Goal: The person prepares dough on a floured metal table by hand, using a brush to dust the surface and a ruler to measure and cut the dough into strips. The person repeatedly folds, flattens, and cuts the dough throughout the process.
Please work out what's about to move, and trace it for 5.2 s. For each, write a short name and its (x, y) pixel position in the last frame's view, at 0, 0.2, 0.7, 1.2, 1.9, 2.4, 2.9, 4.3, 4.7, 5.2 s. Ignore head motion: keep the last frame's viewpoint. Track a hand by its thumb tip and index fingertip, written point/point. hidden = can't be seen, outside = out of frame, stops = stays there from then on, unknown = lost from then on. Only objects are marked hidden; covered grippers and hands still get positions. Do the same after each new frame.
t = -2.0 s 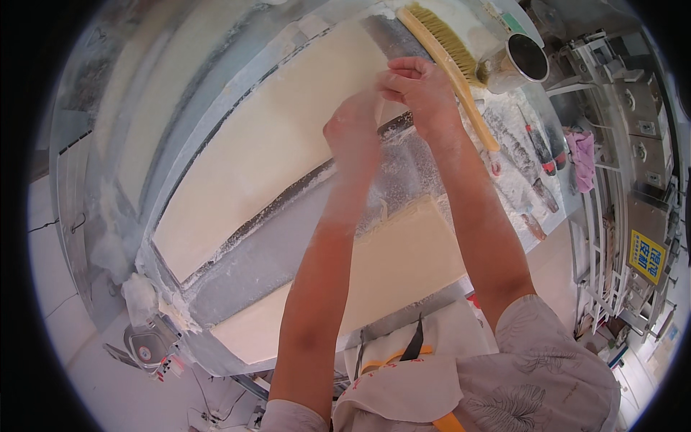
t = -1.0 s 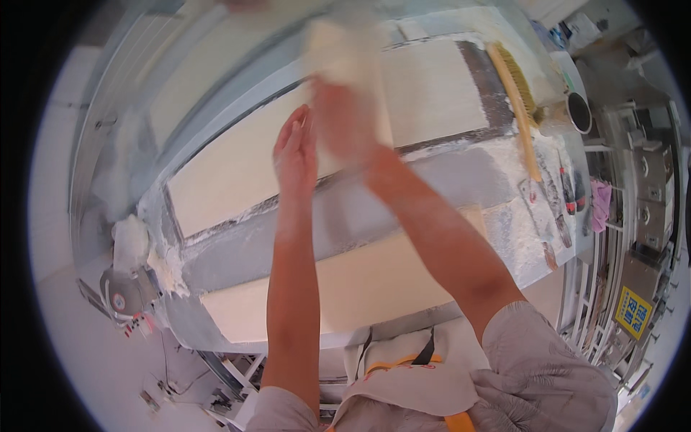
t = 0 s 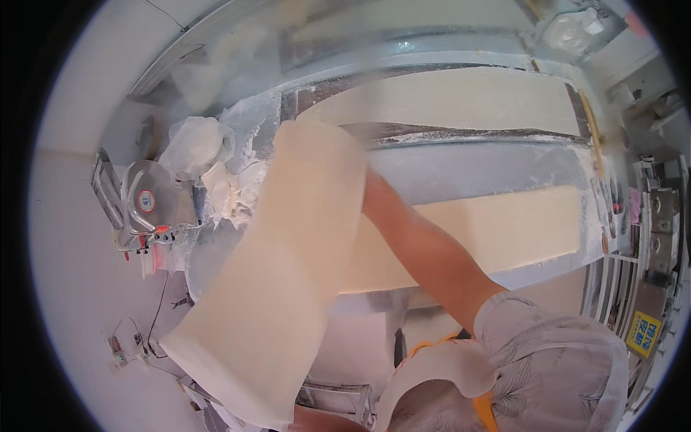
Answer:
long rectangular dough sheet: (294, 259) (323, 251) (445, 234) (440, 226) (438, 230) (438, 230) (431, 231) (444, 236) (451, 236) (451, 236)
left hand: (264, 280)/(264, 269) (276, 294)/(275, 284) (325, 274)/(323, 267) (346, 248)/(338, 240) (329, 247)/(319, 231) (327, 247)/(315, 231) (327, 248)/(313, 233) (309, 287)/(301, 286) (318, 258)/(299, 243) (314, 252)/(291, 241)
right hand: (345, 148)/(333, 144) (441, 143)/(424, 132) (542, 236)/(537, 221) (564, 235)/(559, 230) (570, 229)/(567, 227) (567, 230)/(569, 231) (578, 231)/(581, 230) (292, 235)/(286, 226) (330, 242)/(318, 222) (549, 228)/(552, 215)

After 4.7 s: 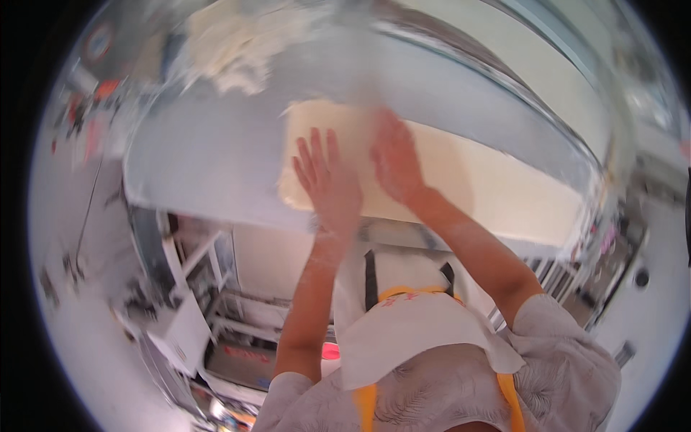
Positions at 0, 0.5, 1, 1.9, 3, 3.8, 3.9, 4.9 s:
wooden hand brush: (605, 168) (605, 168) (602, 170) (332, 181) (524, 202) (559, 230) (564, 236) (489, 52)
left hand: (344, 164)/(324, 137) (332, 152)/(305, 130) (329, 145)/(300, 124) (285, 171)/(262, 147) (433, 173)/(421, 141) (489, 184)/(482, 155) (489, 184)/(482, 156) (465, 219)/(460, 200)
right hand: (370, 148)/(365, 117) (554, 218)/(560, 209) (594, 178)/(601, 178) (347, 229)/(349, 216) (523, 238)/(523, 230) (558, 258)/(556, 253) (559, 260)/(557, 254) (499, 104)/(493, 79)

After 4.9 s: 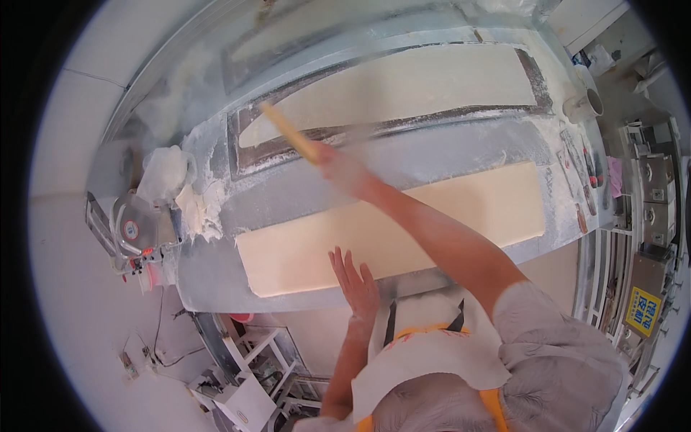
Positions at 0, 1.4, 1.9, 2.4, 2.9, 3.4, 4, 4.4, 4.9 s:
thin tapered dough sheet: (399, 86) (399, 86) (399, 86) (404, 92) (337, 106) (280, 224) (322, 231) (385, 228) (385, 229)
wooden hand brush: (294, 137) (518, 110) (575, 160) stops
left hand: (363, 265)/(349, 251) (462, 177)/(460, 163) (466, 170)/(468, 158) (455, 213)/(459, 203) (340, 116)/(334, 105) (257, 229)/(243, 218) (244, 301)/(245, 290) (270, 269)/(276, 253) (262, 277)/(265, 268)
right hand: (318, 168)/(311, 151) (539, 159)/(538, 138) (551, 147)/(558, 135) (518, 87)/(526, 89) (326, 174)/(319, 169) (290, 215)/(278, 211) (349, 105)/(338, 83) (498, 217)/(487, 203) (508, 199)/(513, 186)

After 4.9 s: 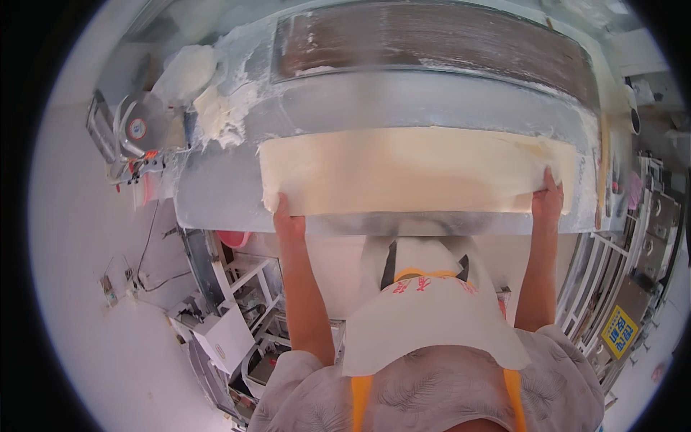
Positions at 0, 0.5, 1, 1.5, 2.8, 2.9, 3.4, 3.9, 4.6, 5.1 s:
thin tapered dough sheet: (416, 171) (429, 169) (431, 169) (434, 167) (423, 170) (423, 170) (437, 170) (453, 170) (457, 169) (460, 172)
left hand: (280, 194)/(284, 186) (268, 186)/(273, 179) (268, 189)/(275, 182) (266, 188)/(274, 182) (268, 185)/(269, 186) (270, 185)/(269, 188) (331, 156)/(331, 148) (439, 145)/(446, 133) (476, 149)/(483, 139) (474, 149)/(476, 142)
right hand: (547, 170)/(552, 161) (549, 182)/(561, 171) (562, 185)/(565, 181) (568, 185)/(571, 183) (569, 175)/(573, 183) (569, 175)/(573, 183) (575, 184)/(578, 186) (512, 157)/(512, 144) (516, 160)/(510, 152) (509, 157)/(509, 150)

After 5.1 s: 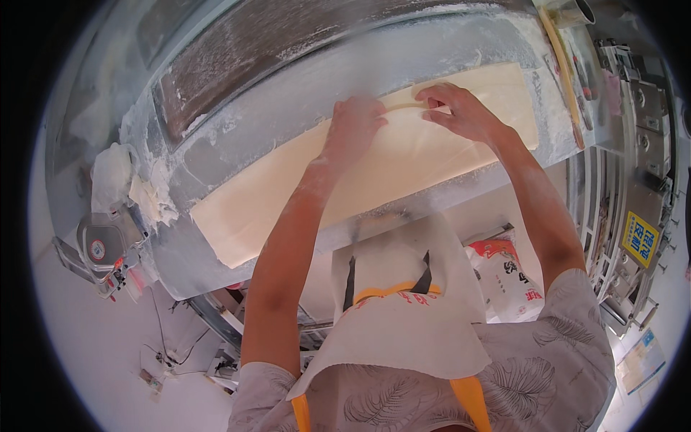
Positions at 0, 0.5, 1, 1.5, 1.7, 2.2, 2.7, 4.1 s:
left hand: (381, 123)/(379, 114) (373, 111)/(373, 99) (360, 103)/(362, 92) (375, 158)/(362, 124) unknown
right hand: (429, 113)/(425, 104) (425, 101)/(427, 96) (425, 99)/(432, 92) (479, 94)/(488, 89) (485, 92)/(495, 89) (499, 85)/(505, 81) (510, 79)/(509, 71) (407, 129)/(405, 99)

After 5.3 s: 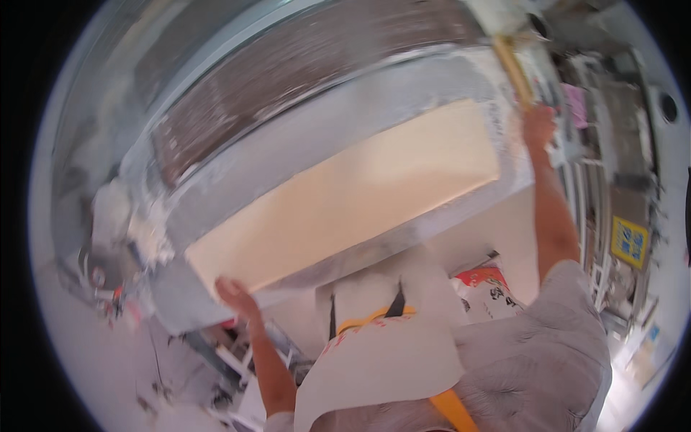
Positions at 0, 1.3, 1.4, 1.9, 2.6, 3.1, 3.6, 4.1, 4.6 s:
thin tapered dough sheet: (356, 197) (350, 187) (350, 188) (348, 188) (340, 193) stops
wooden hand brush: (516, 78) (215, 281) (216, 280) (213, 280) (196, 293) (210, 283) (233, 283) (309, 246) (493, 147)
left hand: (232, 280)/(220, 277) (201, 253)/(195, 243) (201, 252)/(197, 244) (193, 246)/(192, 243) (210, 267)/(198, 257) (218, 268)/(200, 257) (229, 263)/(208, 251) (288, 225)/(269, 202) (315, 212)/(292, 188)
right hand: (531, 110)/(539, 109) (283, 276)/(288, 277) (284, 278)/(289, 279) (282, 278)/(285, 279) (260, 292)/(270, 291) (275, 290)/(284, 278) (299, 283)/(305, 275) (375, 245)/(381, 240) (492, 186)/(488, 186)

